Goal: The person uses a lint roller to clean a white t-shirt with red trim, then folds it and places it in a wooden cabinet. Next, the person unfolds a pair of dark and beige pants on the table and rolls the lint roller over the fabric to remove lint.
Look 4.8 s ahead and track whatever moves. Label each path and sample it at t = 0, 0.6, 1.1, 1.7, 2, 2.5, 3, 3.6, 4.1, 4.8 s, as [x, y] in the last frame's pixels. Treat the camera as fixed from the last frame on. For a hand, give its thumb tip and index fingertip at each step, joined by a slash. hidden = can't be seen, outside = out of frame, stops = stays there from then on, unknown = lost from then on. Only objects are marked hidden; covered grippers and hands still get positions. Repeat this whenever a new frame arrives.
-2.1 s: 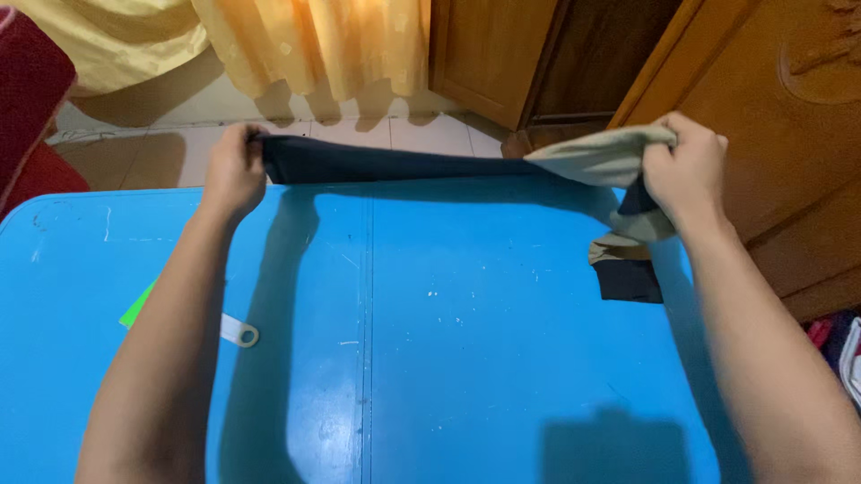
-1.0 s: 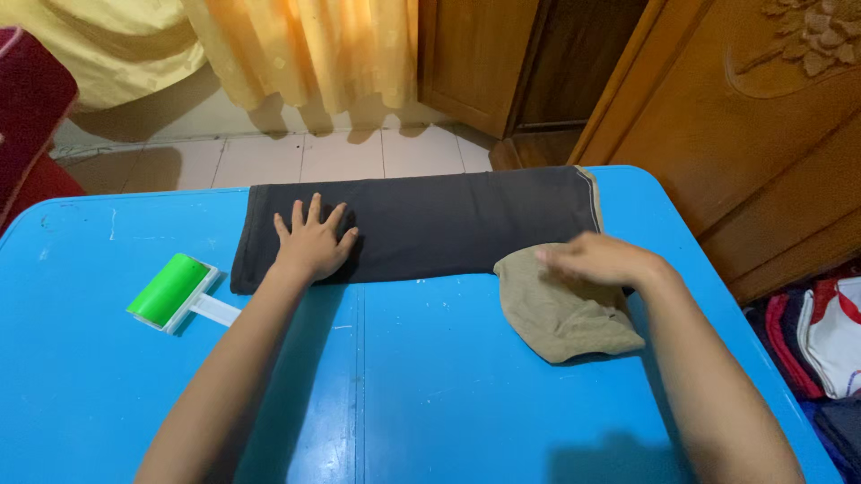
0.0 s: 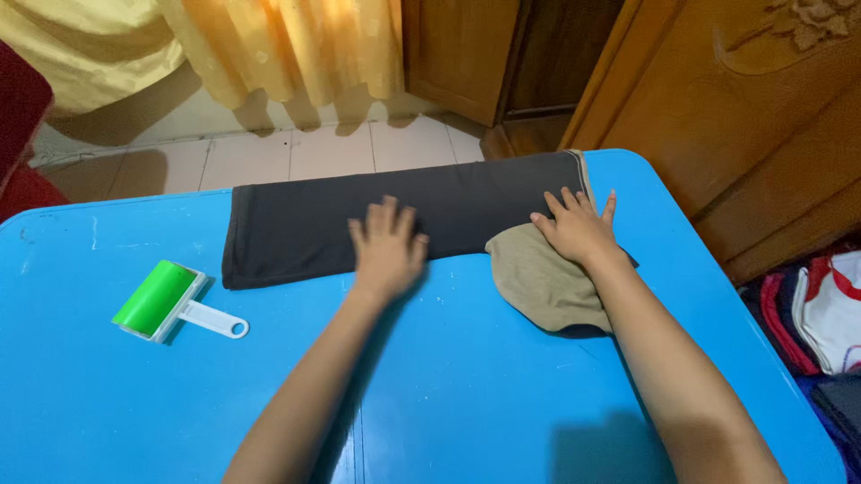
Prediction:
left hand: [422, 241]/[407, 210] [490, 285]/[482, 248] [489, 285]/[483, 248] [484, 277]/[479, 254] [491, 280]/[481, 271] [511, 313]/[497, 292] [523, 302]/[506, 271] [470, 335]/[438, 345] [459, 312]/[444, 302] [351, 335]/[345, 321]
right hand: [535, 219]/[549, 195] [568, 283]/[613, 264] [583, 274]/[594, 277] [503, 337]/[494, 335] [508, 301]/[520, 320] [562, 275]/[572, 272] [590, 275]/[591, 251] [595, 279]/[597, 243] [596, 281]/[602, 241] [597, 279]/[603, 234]

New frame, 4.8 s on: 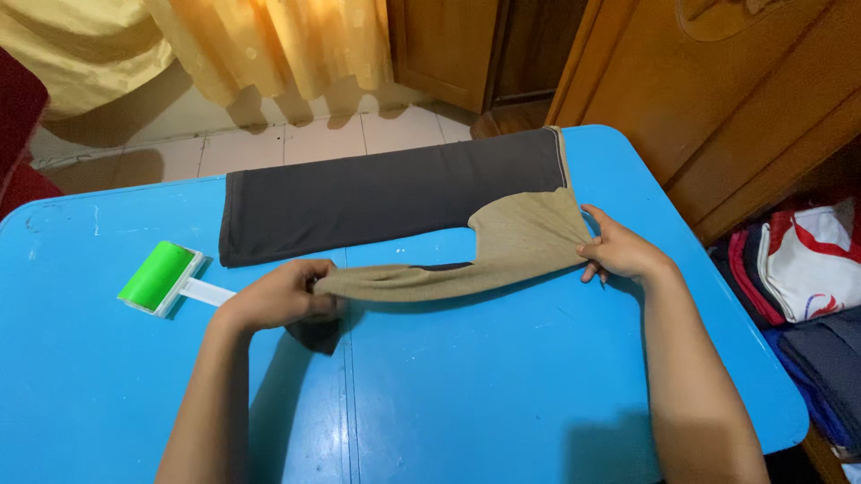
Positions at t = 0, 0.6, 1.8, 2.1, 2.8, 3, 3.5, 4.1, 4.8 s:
dark gray and beige garment: [417, 202] [413, 207] [405, 209] [407, 212] [407, 204] [406, 205] [402, 209] stops
left hand: [342, 305]/[337, 293] [295, 293]/[304, 277] [394, 273]/[395, 261] [399, 273]/[392, 242] [466, 235]/[455, 239] [477, 226]/[468, 232] [475, 212]/[462, 194] [448, 285]/[445, 254] [328, 288]/[306, 290]
right hand: [580, 250]/[586, 207] [581, 251]/[589, 213] [474, 227]/[481, 225] [490, 216]/[493, 216] [495, 272]/[515, 249] [503, 275]/[509, 257] [529, 274]/[534, 278] [545, 231]/[547, 227] [531, 212]/[536, 197]

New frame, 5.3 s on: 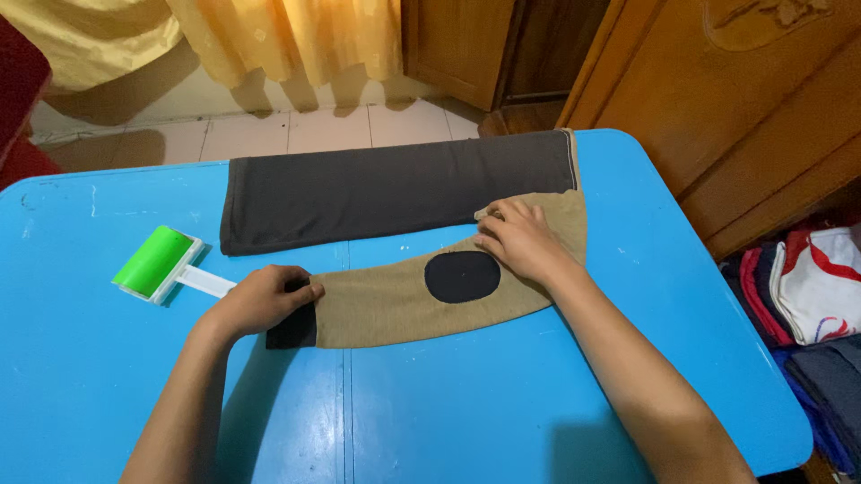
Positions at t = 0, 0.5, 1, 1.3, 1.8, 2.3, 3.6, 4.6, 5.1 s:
dark gray and beige garment: [417, 210] [412, 217] [410, 218] [415, 218] [415, 237] [418, 249] stops
green lint roller with white handle: [163, 266] [163, 266] [163, 266] [163, 266] [163, 266] [163, 266] [160, 259] [311, 226] [534, 185]
left hand: [322, 288]/[312, 288] [304, 259]/[290, 231] [270, 258]/[281, 235] [274, 257]/[272, 250] [272, 302]/[269, 287] [288, 279]/[279, 273] [195, 263]/[134, 249] [340, 242]/[306, 218] [491, 250]/[463, 207]
right hand: [479, 240]/[483, 233] [488, 225]/[491, 220] [560, 224]/[582, 208] [584, 241]/[589, 198] [617, 276]/[603, 224] [614, 278]/[605, 233] [351, 278]/[348, 245] [383, 291]/[379, 234] [553, 225]/[557, 195]

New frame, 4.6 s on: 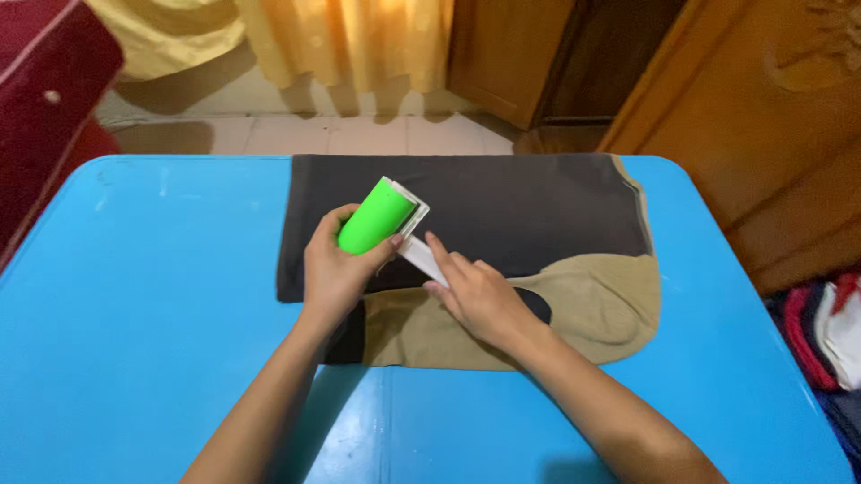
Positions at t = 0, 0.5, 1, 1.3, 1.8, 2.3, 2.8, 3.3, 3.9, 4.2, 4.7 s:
green lint roller with white handle: [385, 222] [587, 200] [653, 248] [643, 224] [636, 198] [633, 198] [636, 210] [639, 226] [642, 248] [608, 245] [596, 216]
left hand: [396, 241]/[363, 215] [539, 261]/[512, 217] [563, 322]/[560, 288] [561, 323]/[559, 289] stops
right hand: [430, 292]/[431, 236] [603, 241]/[608, 212] [660, 276]/[667, 264] [642, 255]/[648, 240] [632, 228]/[638, 214] [628, 229]/[636, 212] [628, 243]/[638, 226] [640, 256]/[652, 240] [656, 264]/[661, 253] [624, 267]/[628, 255] [597, 245]/[602, 232]

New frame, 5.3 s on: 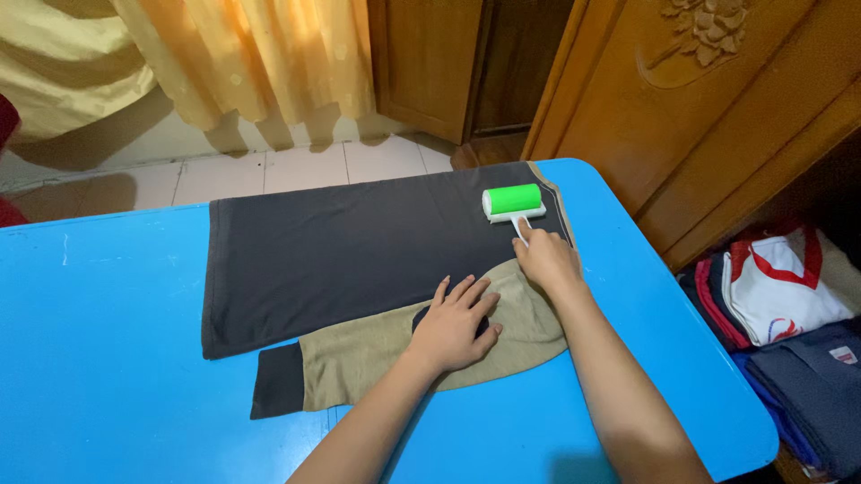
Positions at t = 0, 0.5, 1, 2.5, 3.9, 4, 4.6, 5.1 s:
green lint roller with white handle: [514, 204] [514, 201] [517, 207] [528, 247] [476, 218] stops
left hand: [498, 329]/[494, 296] [499, 330]/[495, 296] [499, 329]/[495, 296] [492, 306]/[485, 270] [446, 287]/[436, 264] stops
right hand: [517, 243]/[521, 221] [517, 234]/[520, 216] [520, 244]/[523, 225] [545, 266]/[545, 254] [484, 253]/[482, 234] [488, 257]/[484, 237] stops

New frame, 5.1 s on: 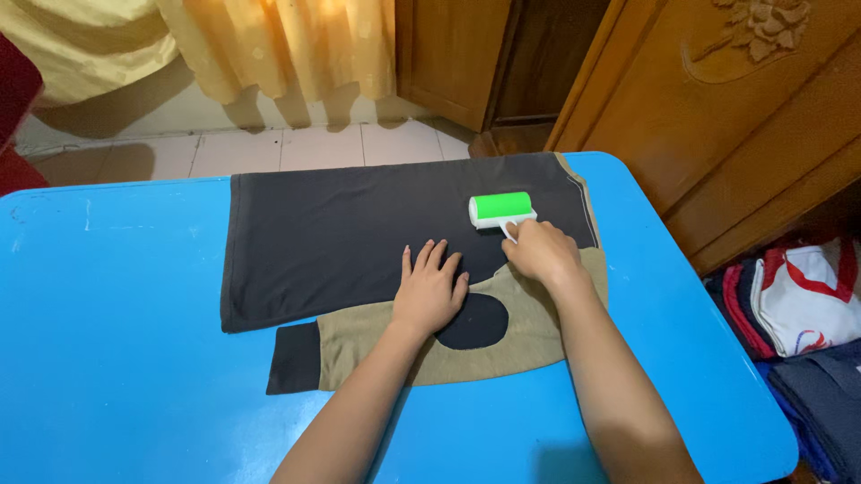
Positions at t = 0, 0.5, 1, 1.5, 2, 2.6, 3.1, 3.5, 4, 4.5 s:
green lint roller with white handle: [502, 211] [506, 226] [507, 241] [508, 253] [487, 254] [464, 238] [458, 219] [459, 222] [456, 211] [452, 205]
left hand: [465, 276]/[455, 254] [464, 276]/[455, 253] [463, 275]/[455, 252] [462, 274]/[454, 252] [427, 247]/[434, 231] [424, 257]/[414, 232] stops
right hand: [511, 243]/[511, 225] [515, 257]/[517, 242] [525, 268]/[530, 260] [530, 273]/[530, 269] [509, 276]/[508, 269] [474, 269]/[474, 261] [464, 254]/[465, 241] [466, 254]/[467, 241] [460, 245]/[465, 238] [454, 239]/[457, 227]

